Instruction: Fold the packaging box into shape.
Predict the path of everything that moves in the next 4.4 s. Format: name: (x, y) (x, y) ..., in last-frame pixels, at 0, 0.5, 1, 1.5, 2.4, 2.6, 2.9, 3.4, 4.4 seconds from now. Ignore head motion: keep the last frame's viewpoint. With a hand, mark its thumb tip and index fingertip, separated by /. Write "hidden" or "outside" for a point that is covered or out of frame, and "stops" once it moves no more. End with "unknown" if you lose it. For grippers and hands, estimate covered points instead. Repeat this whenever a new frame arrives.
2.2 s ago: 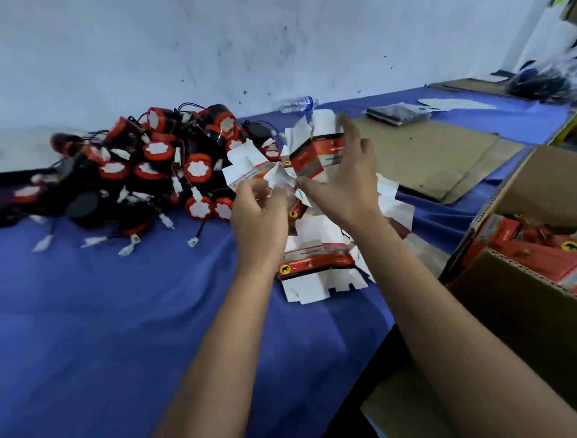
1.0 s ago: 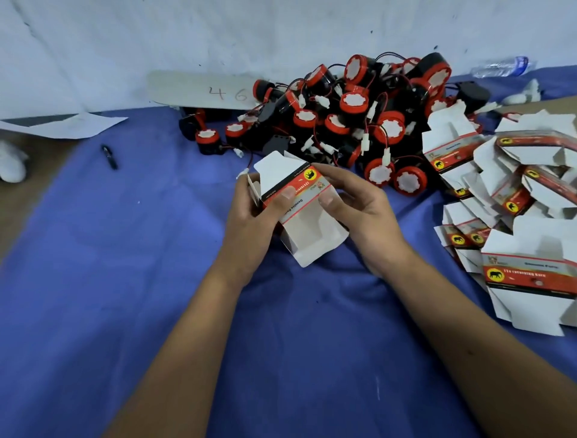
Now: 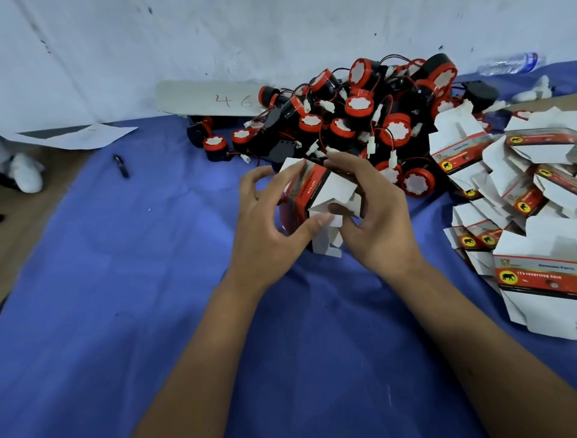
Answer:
red and white packaging box: (317, 200) (313, 204) (312, 205) (324, 207) (316, 210) (320, 216) (323, 211) (290, 210) (305, 213)
left hand: (325, 211)/(300, 160) (335, 222)/(295, 163) (306, 220)/(296, 185) (302, 238)/(334, 187) (314, 228)/(312, 182) (307, 238)/(312, 165) (311, 215)/(296, 161) (252, 218)/(266, 182) (275, 203)/(271, 216)
right hand: (340, 206)/(331, 161) (327, 199)/(307, 175) (336, 204)/(320, 185) (357, 215)/(340, 162) (331, 213)/(320, 189) (332, 201)/(323, 182) (330, 193)/(322, 185) (307, 222)/(290, 197) (304, 222)/(303, 190)

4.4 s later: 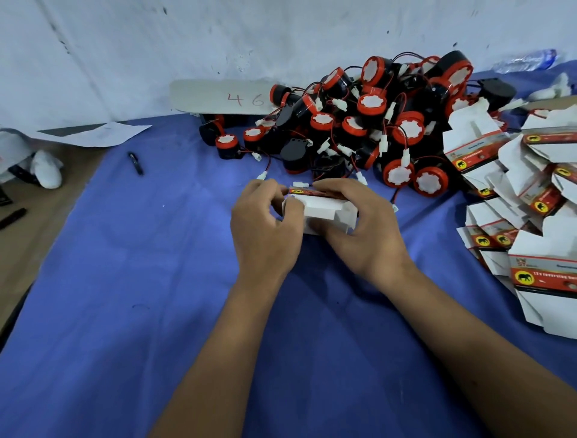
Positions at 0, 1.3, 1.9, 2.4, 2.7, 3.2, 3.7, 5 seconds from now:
red and white packaging box: (317, 210) (336, 199) (320, 192) (327, 194) (327, 195) (326, 196) (337, 207) (339, 206)
left hand: (288, 200)/(284, 212) (312, 199)/(306, 168) (326, 210)/(301, 153) (327, 214)/(323, 158) (323, 217)/(330, 166) (319, 215)/(333, 189) (353, 228)/(329, 166) (360, 242)/(322, 174)
right hand: (316, 219)/(316, 188) (330, 202)/(336, 168) (333, 196)/(322, 173) (317, 209)/(331, 157) (338, 187)/(327, 158) (326, 197)/(331, 170) (336, 203)/(331, 186) (349, 198)/(341, 183)

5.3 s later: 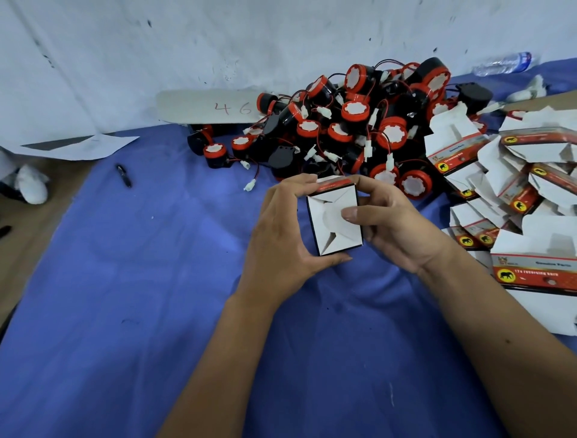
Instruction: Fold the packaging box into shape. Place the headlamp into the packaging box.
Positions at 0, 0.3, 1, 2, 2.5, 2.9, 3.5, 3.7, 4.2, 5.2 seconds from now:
red and white packaging box: (334, 217) (328, 206) (323, 205) (307, 209) (304, 217) (306, 218) (280, 210) (282, 214) (286, 216) (309, 225)
red and black wired headlamp: (392, 134) (392, 134) (392, 134) (392, 134) (392, 134) (392, 134) (392, 134) (326, 243) (331, 240) (313, 211)
red and black wired headlamp: (415, 183) (415, 183) (415, 183) (415, 183) (420, 178) (403, 186) (410, 196) stops
left hand: (352, 252)/(315, 186) (340, 229)/(308, 184) (299, 206)/(306, 197) (286, 204)/(294, 214) (275, 214)/(278, 198) (280, 220)/(279, 201) (256, 214)/(250, 198) (259, 216)/(253, 197) (265, 206)/(264, 200) (279, 212)/(280, 200)
right hand: (343, 215)/(327, 188) (328, 212)/(336, 194) (327, 209)/(324, 189) (315, 241)/(303, 241) (395, 208)/(410, 168) (396, 189)/(392, 180) (393, 174)/(376, 185) (333, 212)/(320, 219) (325, 209)/(314, 200) (352, 205)/(349, 206)

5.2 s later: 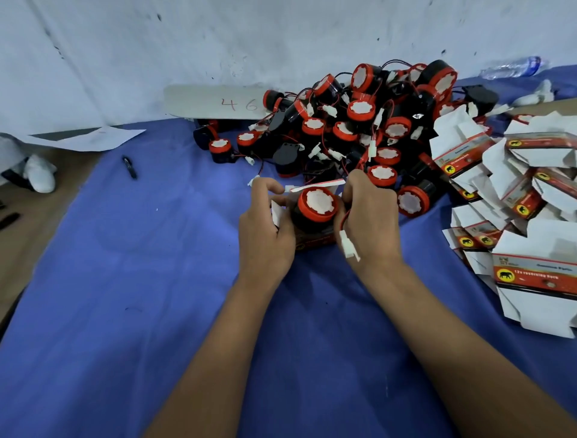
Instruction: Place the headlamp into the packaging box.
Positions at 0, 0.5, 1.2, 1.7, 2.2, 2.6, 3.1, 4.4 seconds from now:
red and white packaging box: (311, 221) (313, 212) (308, 214) (310, 210) (307, 208) (314, 209) (319, 209) (318, 222)
red and black wired headlamp: (316, 208) (310, 210) (300, 220) (307, 215) (306, 215) (316, 212) (320, 212) (313, 222)
left hand: (282, 207)/(284, 195) (297, 207)/(301, 206) (297, 214)/(284, 213) (293, 209)/(291, 210) (287, 212)/(302, 204) (290, 215)/(302, 218) (297, 215)/(313, 209) (307, 229)/(319, 208)
right hand: (354, 202)/(351, 203) (340, 204)/(339, 203) (332, 201)/(345, 201) (327, 204)/(324, 200) (309, 200)/(312, 193) (314, 204)/(325, 202) (331, 183)/(341, 188) (311, 215)/(323, 213)

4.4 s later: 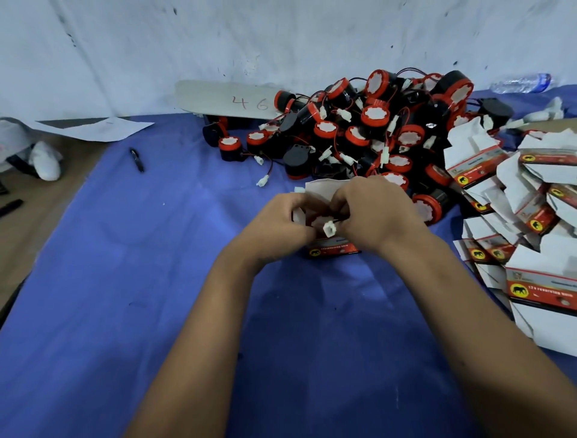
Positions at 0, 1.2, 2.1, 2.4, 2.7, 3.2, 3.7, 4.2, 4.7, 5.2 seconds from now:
red and black wired headlamp: (323, 226) (331, 225) (326, 227) (328, 224) hidden hidden hidden hidden (328, 222) (337, 225)
left hand: (318, 232)/(331, 212) (326, 248)/(329, 218) (326, 246)/(335, 222) (325, 246)/(330, 217) (327, 247)/(328, 222) (317, 206)/(313, 196) (314, 205)/(311, 216) (314, 217)/(309, 226) (322, 244)/(314, 225) (333, 250)/(330, 227)
right hand: (323, 219)/(334, 217) (334, 217)/(347, 214) (348, 201)/(340, 208) (350, 202)/(329, 203) (337, 223)/(327, 213) (330, 215)/(329, 215) (333, 215)/(329, 216) (334, 221)/(334, 223) (330, 218)/(327, 224) (379, 195)/(369, 196)

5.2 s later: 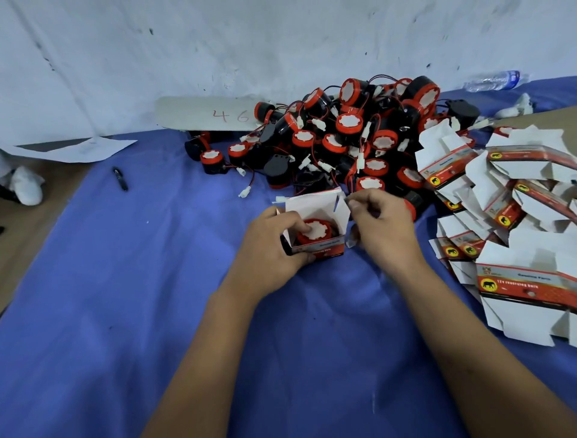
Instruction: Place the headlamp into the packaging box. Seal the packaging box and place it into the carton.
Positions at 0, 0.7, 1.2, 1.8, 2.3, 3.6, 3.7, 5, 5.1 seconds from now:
red and white packaging box: (316, 229) (313, 227) (314, 232) (308, 240) (303, 243) (301, 236) (300, 237) (295, 234) (295, 234)
left hand: (313, 256)/(308, 235) (333, 238)/(322, 197) (292, 214)/(316, 196) (302, 222)/(280, 201) (287, 246)/(304, 219) (287, 232)/(295, 227) (287, 233)/(295, 227) (301, 256)/(285, 208) (303, 256)/(286, 206)
right hand: (354, 201)/(344, 202) (328, 206)/(330, 203) (317, 228)/(317, 226) (319, 231)/(308, 212) (310, 230)/(304, 220) (312, 228)/(313, 225) (311, 231)/(314, 229) (299, 236)/(294, 227) (300, 234)/(295, 225)

